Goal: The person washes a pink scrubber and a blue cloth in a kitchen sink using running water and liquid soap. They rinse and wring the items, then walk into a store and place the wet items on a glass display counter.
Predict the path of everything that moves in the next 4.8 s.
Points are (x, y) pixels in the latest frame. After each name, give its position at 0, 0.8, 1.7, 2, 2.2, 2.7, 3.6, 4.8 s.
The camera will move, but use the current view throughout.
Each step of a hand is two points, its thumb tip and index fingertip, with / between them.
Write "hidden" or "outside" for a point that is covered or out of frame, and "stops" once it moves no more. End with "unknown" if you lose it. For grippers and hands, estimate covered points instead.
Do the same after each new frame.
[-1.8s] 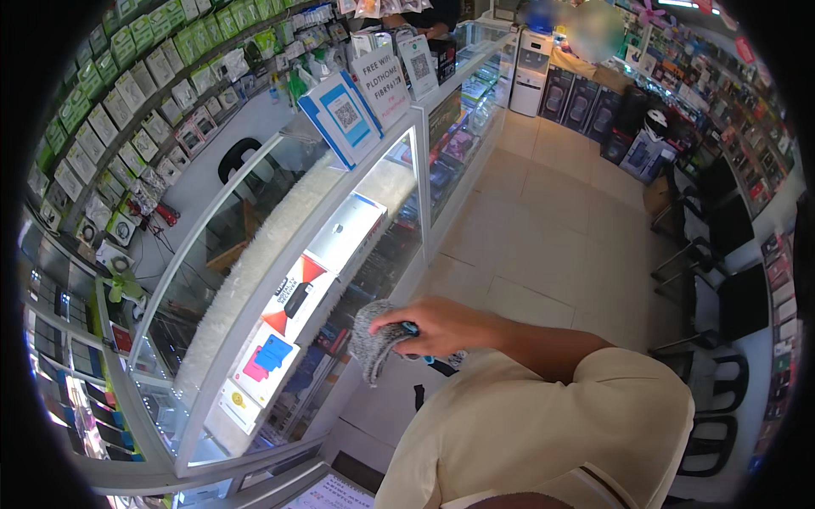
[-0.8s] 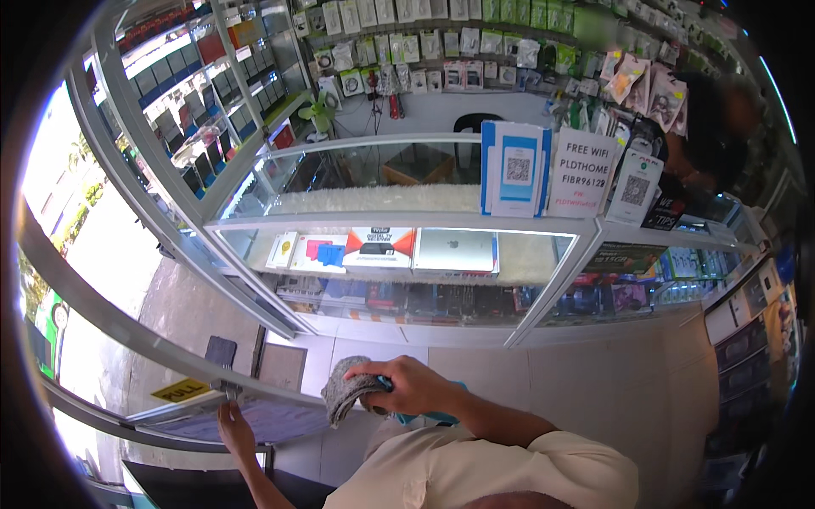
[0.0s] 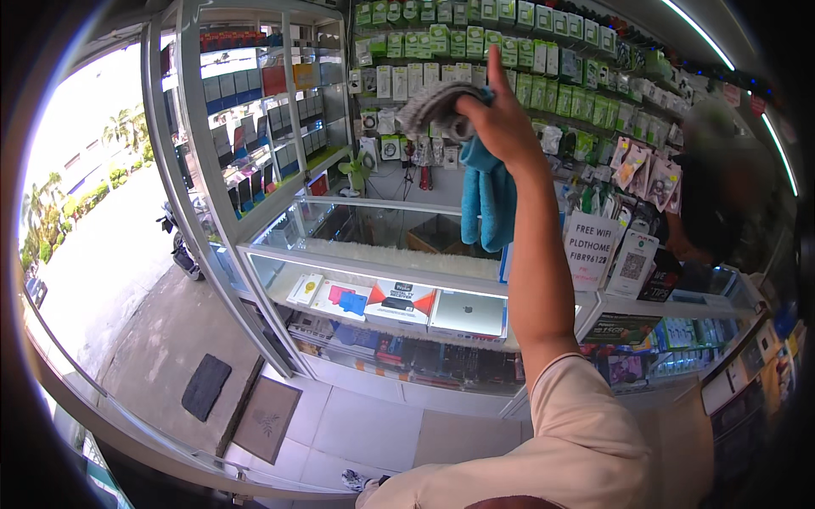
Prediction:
gray fuzzy scrubber pad: (436, 108) (457, 403) (407, 390) (366, 366) (334, 366) (278, 353) (276, 335) (179, 400)
blue cloth: (486, 191) (493, 446) (412, 428) (377, 409) (356, 392) (315, 353) (319, 344) (231, 417)
glass door with yellow push/pull signs: (166, 452) hidden outside stops
left hand: outside (459, 435)/(457, 372) (399, 370)/(400, 352) (344, 346)/(345, 328) (305, 354)/(308, 350) (255, 345)/(258, 344) (258, 335)/(261, 332) (151, 391)/(153, 375)
right hand: (454, 112)/(488, 59) (463, 394)/(459, 377) (416, 388)/(417, 382) (383, 359)/(380, 363) (340, 366)/(343, 370) (289, 343)/(289, 343) (291, 327)/(282, 324) (197, 390)/(188, 398)

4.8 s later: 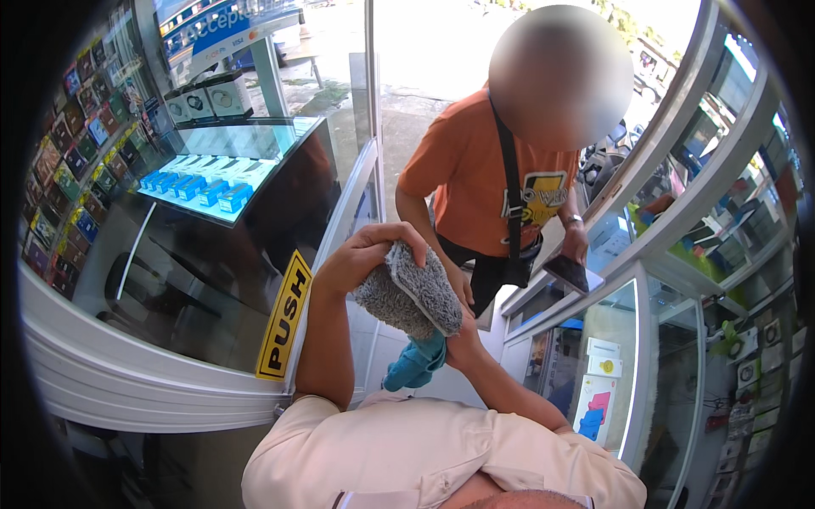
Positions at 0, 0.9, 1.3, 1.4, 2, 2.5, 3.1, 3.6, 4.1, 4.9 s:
gray fuzzy scrubber pad: (407, 293) (350, 187) (357, 188) (358, 188) (376, 215) (423, 146) (460, 78) (461, 77) (439, 47) (402, 38)
blue cloth: (415, 361) hidden hidden hidden (400, 191) (467, 134) (463, 88) (459, 82) (442, 52) (400, 39)
left hand: (394, 258)/(418, 261) (310, 211)/(321, 198) (318, 209)/(328, 195) (322, 209)/(331, 196) (354, 243)/(358, 231) (409, 159)/(406, 146) (461, 83)/(454, 88) (456, 76)/(452, 79) (442, 49)/(439, 52) (398, 37)/(396, 40)
right hand: (436, 303)/(421, 283) (401, 160)/(375, 150) (410, 154)/(387, 147) (412, 150)/(390, 146) (396, 169)/(383, 182) (460, 106)/(451, 118) (465, 65)/(461, 68) (485, 79)/(481, 83) (445, 46)/(445, 45) (414, 35)/(413, 38)

